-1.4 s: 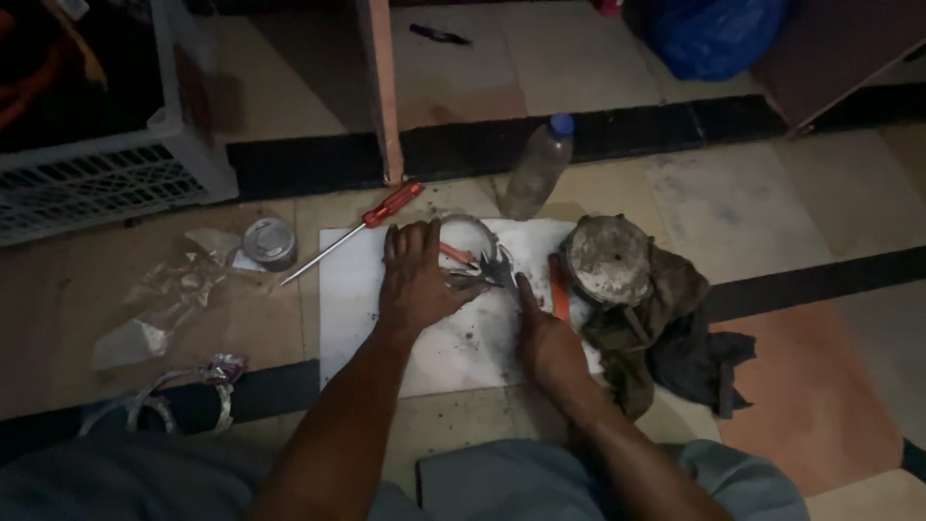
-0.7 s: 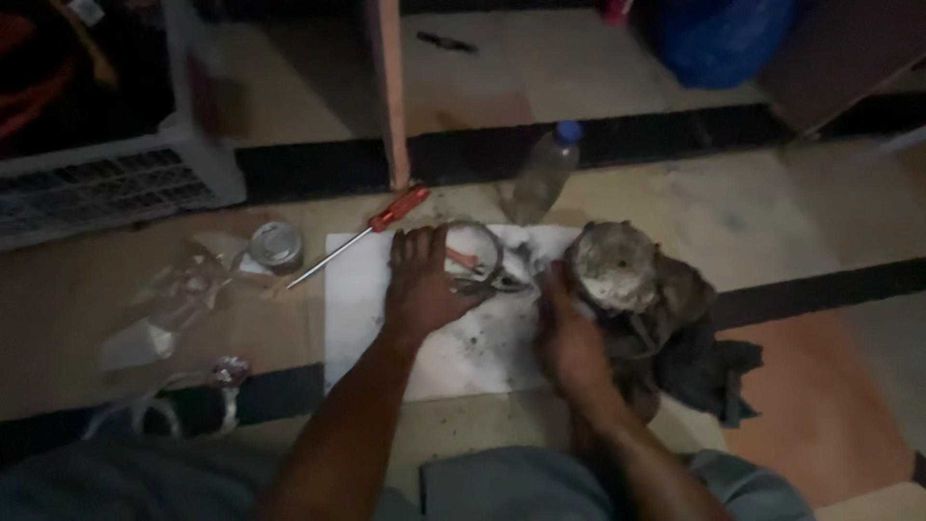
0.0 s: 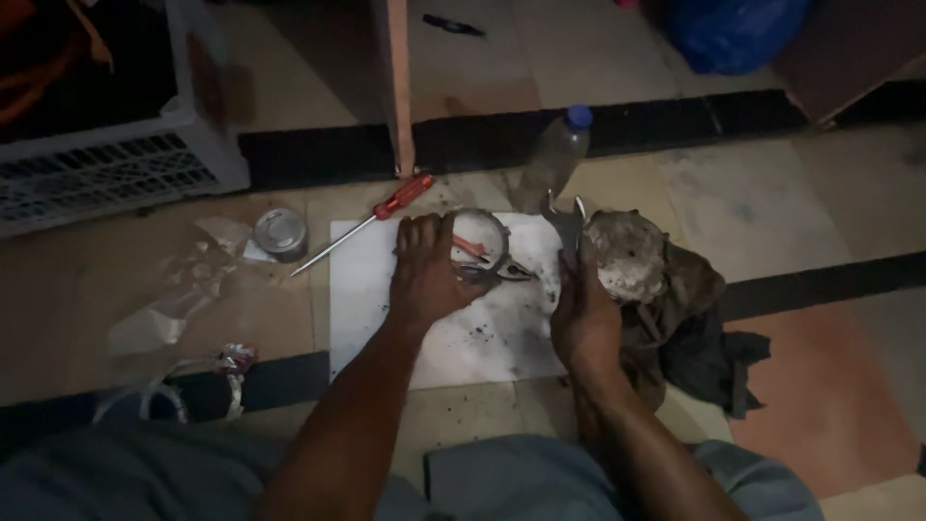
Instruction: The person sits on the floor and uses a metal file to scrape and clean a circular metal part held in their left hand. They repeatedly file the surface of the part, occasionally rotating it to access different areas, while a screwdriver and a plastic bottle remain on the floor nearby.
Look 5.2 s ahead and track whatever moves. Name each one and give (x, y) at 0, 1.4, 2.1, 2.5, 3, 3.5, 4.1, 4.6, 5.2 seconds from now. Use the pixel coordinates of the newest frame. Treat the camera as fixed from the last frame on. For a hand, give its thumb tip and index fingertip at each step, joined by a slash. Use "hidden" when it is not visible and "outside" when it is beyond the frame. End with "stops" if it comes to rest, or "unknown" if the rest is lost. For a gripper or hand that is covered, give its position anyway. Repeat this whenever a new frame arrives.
toothed metal ring: (475, 245) (468, 255) (465, 256) stops
silver open-ended wrench: (572, 256) (549, 264) (536, 264) (523, 287) (557, 244) (525, 287) (526, 290) (565, 253) (565, 261)
right hand: (563, 284)/(579, 247) (553, 291)/(560, 246) (539, 298)/(541, 250) (534, 302)/(529, 269) (548, 277)/(556, 240) (543, 319)/(537, 269) (549, 322)/(537, 273) (564, 281)/(571, 248) (566, 286)/(567, 260)

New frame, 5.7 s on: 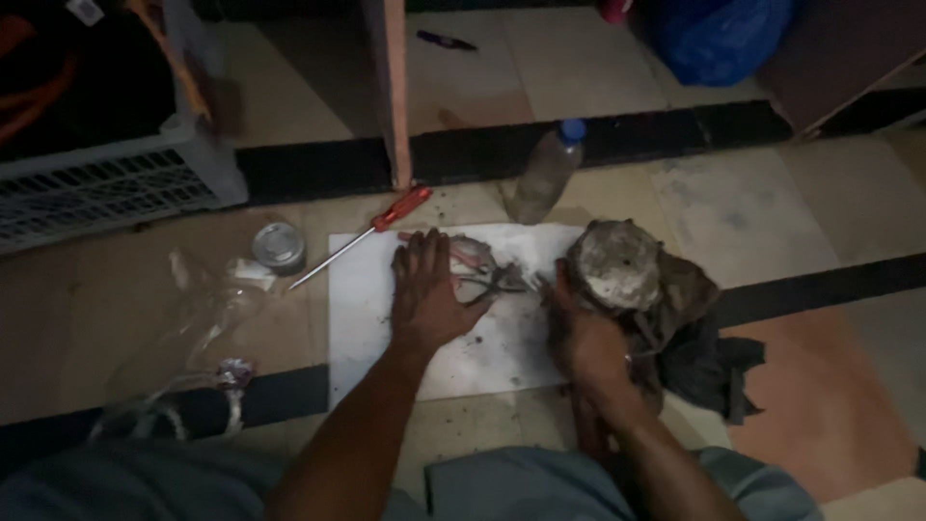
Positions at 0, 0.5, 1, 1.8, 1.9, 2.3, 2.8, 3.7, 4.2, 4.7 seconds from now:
silver open-ended wrench: (547, 297) (535, 314) (567, 309) (565, 298) (556, 305) (542, 301) (558, 269) (570, 274) (532, 300) (561, 287)
left hand: (492, 296)/(439, 230) (495, 299)/(441, 234) (484, 316)/(459, 231) (489, 298)/(442, 234) (489, 298)/(440, 233) (485, 296)/(444, 233) (483, 297)/(443, 232) (483, 296)/(448, 231) (486, 293)/(446, 233) (483, 303)/(447, 236)
right hand: (554, 319)/(551, 270) (556, 343)/(539, 303) (568, 329)/(572, 295) (572, 314)/(568, 268) (563, 328)/(559, 270) (564, 328)/(561, 282) (562, 293)/(564, 263) (571, 298)/(566, 271) (556, 324)/(539, 287) (568, 312)/(563, 279)

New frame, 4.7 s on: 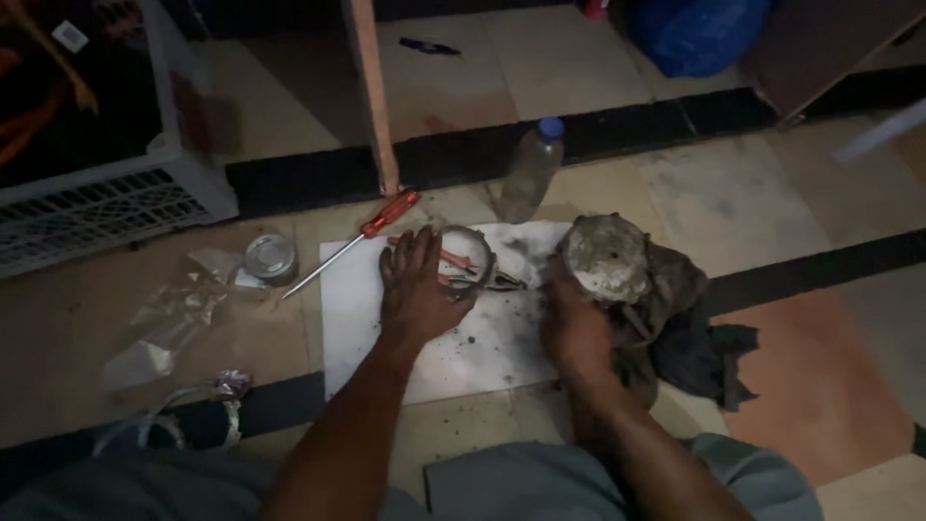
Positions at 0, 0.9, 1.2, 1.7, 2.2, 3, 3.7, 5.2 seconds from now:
toothed metal ring: (460, 260) (455, 265) (455, 264) (457, 263) (458, 262) (449, 250) (472, 251) (472, 242)
silver open-ended wrench: (547, 282) (518, 297) (525, 294) (532, 293) (561, 280) (564, 306) (548, 309) (555, 265)
left hand: (472, 302)/(434, 238) (475, 297)/(434, 236) (475, 293)/(435, 234) (477, 294)/(436, 235) (476, 296)/(435, 233) (468, 302)/(445, 227) (479, 305)/(469, 254) (482, 286)/(442, 232)
right hand: (555, 306)/(548, 274) (542, 317)/(530, 286) (553, 316)/(541, 287) (537, 305)/(543, 293) (566, 302)/(565, 268) (564, 319)/(567, 305) (545, 325)/(547, 305) (552, 291)/(562, 255)

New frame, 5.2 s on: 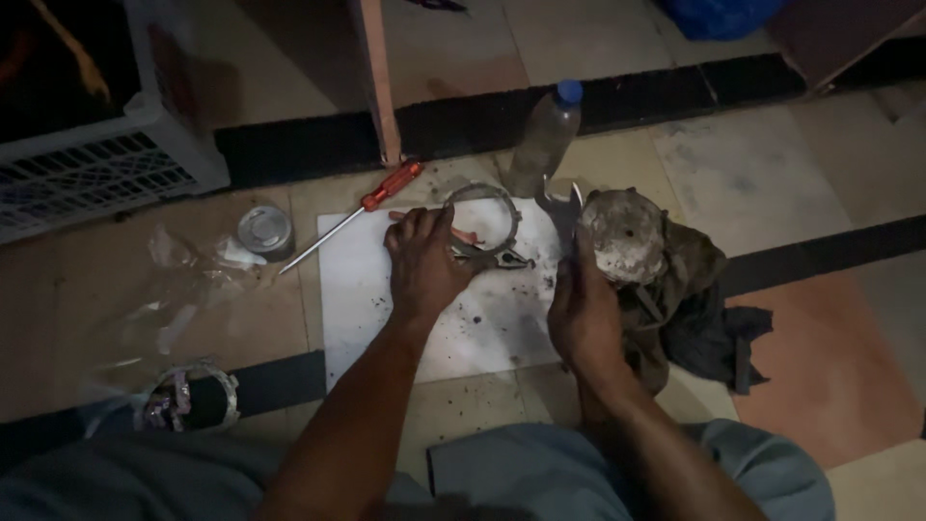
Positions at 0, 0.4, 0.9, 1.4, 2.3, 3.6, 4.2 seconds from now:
silver open-ended wrench: (569, 247) (558, 255) (548, 272) (522, 285) (525, 279) (558, 249) (564, 247)
right hand: (564, 275)/(577, 237) (553, 292)/(553, 255) (548, 289)/(537, 247) (542, 315)/(536, 264) (540, 300)/(535, 263) (552, 280)/(562, 234) (557, 276)/(572, 228)

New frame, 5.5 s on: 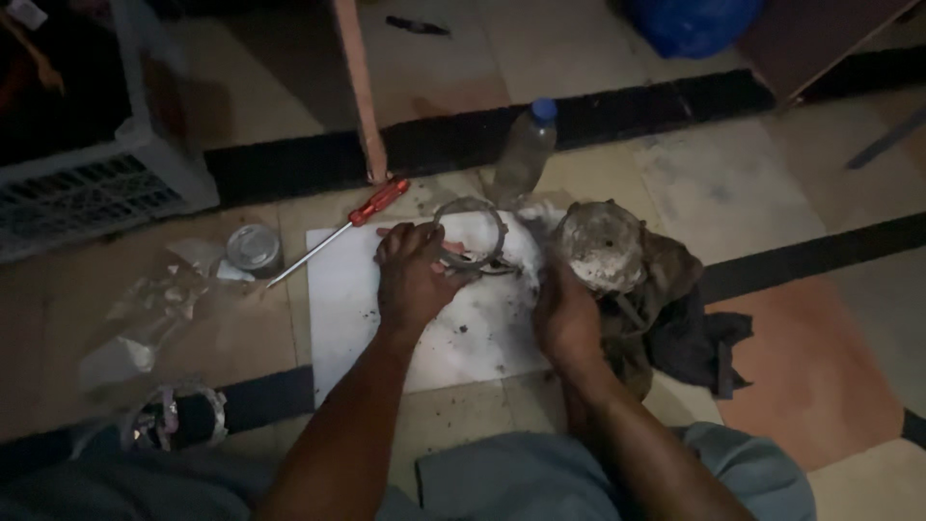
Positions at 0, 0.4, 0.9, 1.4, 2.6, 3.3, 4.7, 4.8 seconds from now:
silver open-ended wrench: (548, 256) (517, 282) (520, 282) (548, 254) (541, 311) (532, 255) (555, 256) (511, 286)
left hand: (472, 280)/(441, 233) (472, 278)/(443, 229) (472, 276)/(442, 233) (472, 279)/(443, 235) (465, 275)/(421, 211) (466, 271)/(431, 213) stops
right hand: (546, 280)/(545, 253) (537, 311)/(527, 268) (540, 314)/(530, 269) (551, 282)/(554, 251) (535, 326)/(532, 288) (532, 281)/(541, 243) (550, 268)/(542, 253) (530, 309)/(525, 269)

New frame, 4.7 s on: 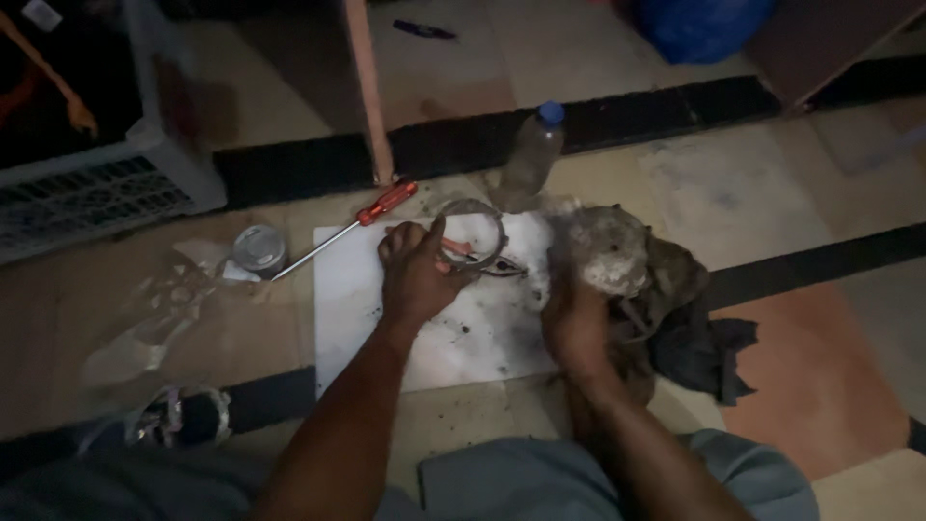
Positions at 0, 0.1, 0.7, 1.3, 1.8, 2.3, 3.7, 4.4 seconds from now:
toothed metal ring: (469, 234) (467, 234) (469, 232) (467, 235) (474, 241) (477, 235) (458, 249) (456, 218)
silver open-ended wrench: (561, 258) (520, 288) (524, 287) (519, 293) (561, 320) (561, 318) (521, 357) (521, 357)
long orange metal file: (557, 286) (557, 286) (557, 286) (557, 286) hidden hidden (555, 301) (495, 325)
left hand: (474, 279)/(441, 218) (473, 279)/(439, 217) (473, 280)/(444, 219) (474, 279)/(442, 220) (474, 265)/(430, 210) (468, 277)/(440, 214) (433, 226)/(441, 209) (422, 199)/(424, 181)
right hand: (557, 270)/(549, 255) (536, 311)/(531, 271) (541, 309)/(527, 265) (538, 314)/(529, 273) (543, 316)/(559, 302) (534, 314)/(564, 288) (550, 313)/(551, 309) (486, 354)/(493, 328)

